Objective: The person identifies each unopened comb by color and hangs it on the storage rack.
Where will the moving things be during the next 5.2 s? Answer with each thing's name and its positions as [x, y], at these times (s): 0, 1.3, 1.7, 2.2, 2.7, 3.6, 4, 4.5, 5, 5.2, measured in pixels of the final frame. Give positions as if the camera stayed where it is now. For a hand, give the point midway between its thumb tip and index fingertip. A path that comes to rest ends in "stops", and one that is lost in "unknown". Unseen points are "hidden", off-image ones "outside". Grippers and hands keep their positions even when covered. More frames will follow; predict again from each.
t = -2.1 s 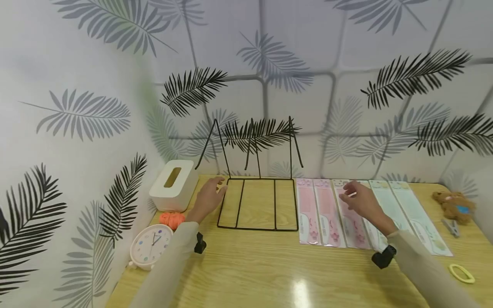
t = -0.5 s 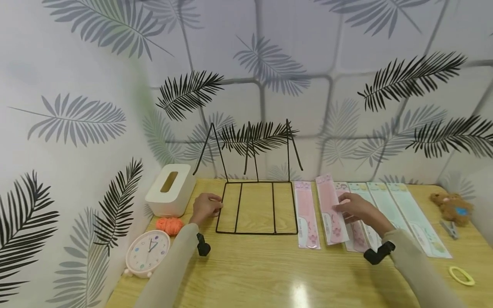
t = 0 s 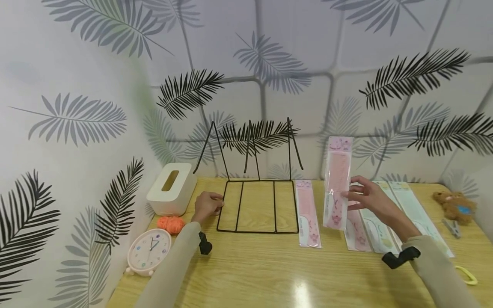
pink packaged comb: [337, 183] [300, 209] [302, 207] [299, 196] [295, 174] [291, 157] [289, 151] stops
right hand: [337, 187] [306, 213] [307, 212] [302, 201] [297, 177] [296, 167] [304, 171] [313, 194] [306, 207] [305, 209]

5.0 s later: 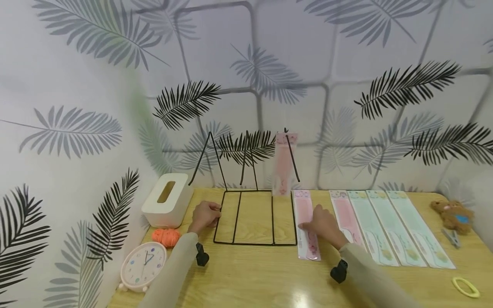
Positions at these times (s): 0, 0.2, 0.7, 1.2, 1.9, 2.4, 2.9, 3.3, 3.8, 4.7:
pink packaged comb: [305, 224] [305, 224] [317, 208] [329, 190] [323, 201] [309, 212] [304, 216] [300, 211] [294, 187] [291, 170]
right hand: [304, 216] [304, 219] [317, 202] [330, 189] [326, 203] [315, 212] [310, 215] [304, 208] [298, 185] [295, 176]

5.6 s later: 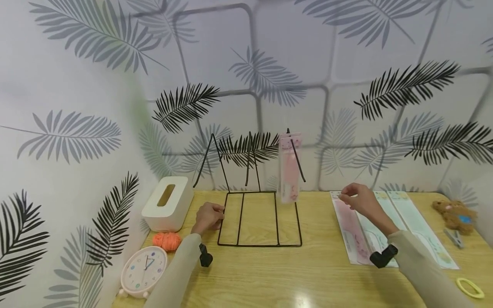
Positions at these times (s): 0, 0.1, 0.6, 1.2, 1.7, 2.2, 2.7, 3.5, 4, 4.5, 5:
pink packaged comb with white header: [350, 228] [350, 228] [346, 227] [342, 218] [343, 188] [342, 181] [331, 199] [312, 218] [304, 217] [298, 199] [297, 192]
right hand: [334, 192] [337, 196] [340, 212] [339, 204] [342, 180] [344, 179] [335, 194] [318, 215] [312, 211] [303, 197] [303, 191]

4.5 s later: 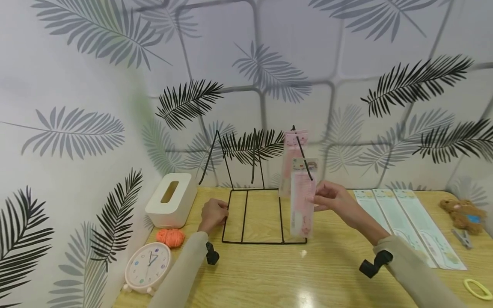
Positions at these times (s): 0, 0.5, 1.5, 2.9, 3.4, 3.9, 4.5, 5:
pink packaged comb with white header: [303, 198] [301, 191] [301, 189] [305, 175] stops
green packaged comb: [375, 216] [375, 216] [375, 216] [375, 216] [376, 233] [377, 213] [379, 177] [359, 187]
right hand: [308, 196] [307, 189] [307, 184] [356, 196] [369, 217] unknown

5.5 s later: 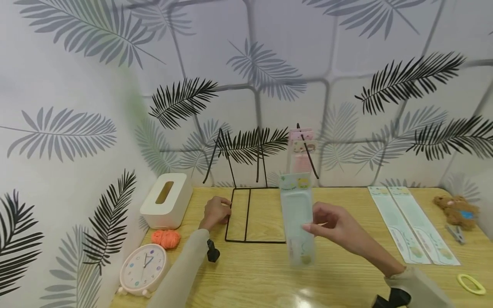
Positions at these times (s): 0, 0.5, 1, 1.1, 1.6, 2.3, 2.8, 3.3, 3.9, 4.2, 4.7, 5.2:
green packaged comb: [298, 219] [271, 223] [262, 216] [261, 214] [260, 189] [260, 170] [259, 166] stops
green packaged comb: [397, 224] [397, 224] [397, 224] [397, 224] [397, 224] [397, 224] [397, 224] [397, 224] [397, 224] [397, 224] [391, 226] [372, 204]
right hand: [305, 218] [280, 223] [270, 215] [269, 212] [265, 186] [264, 169] [268, 174] [278, 199] [354, 198] [374, 202] [378, 210] [365, 190]

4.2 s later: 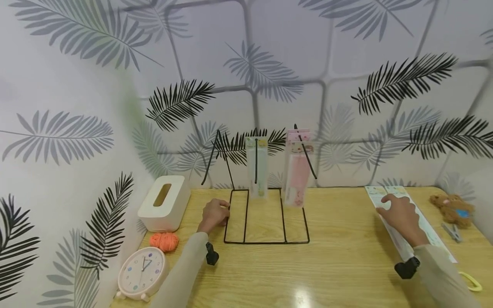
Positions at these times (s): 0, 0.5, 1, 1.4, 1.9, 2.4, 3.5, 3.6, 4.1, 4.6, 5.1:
green packaged comb: [391, 228] [388, 225] [369, 202] [356, 181] [319, 211] [275, 225] [261, 217] [261, 216] [260, 189] [259, 176] [256, 173]
right hand: [371, 201] [375, 210] [362, 189] [352, 179] [325, 210] [285, 221] [269, 213] [269, 212] [264, 185] [263, 177] [276, 195]

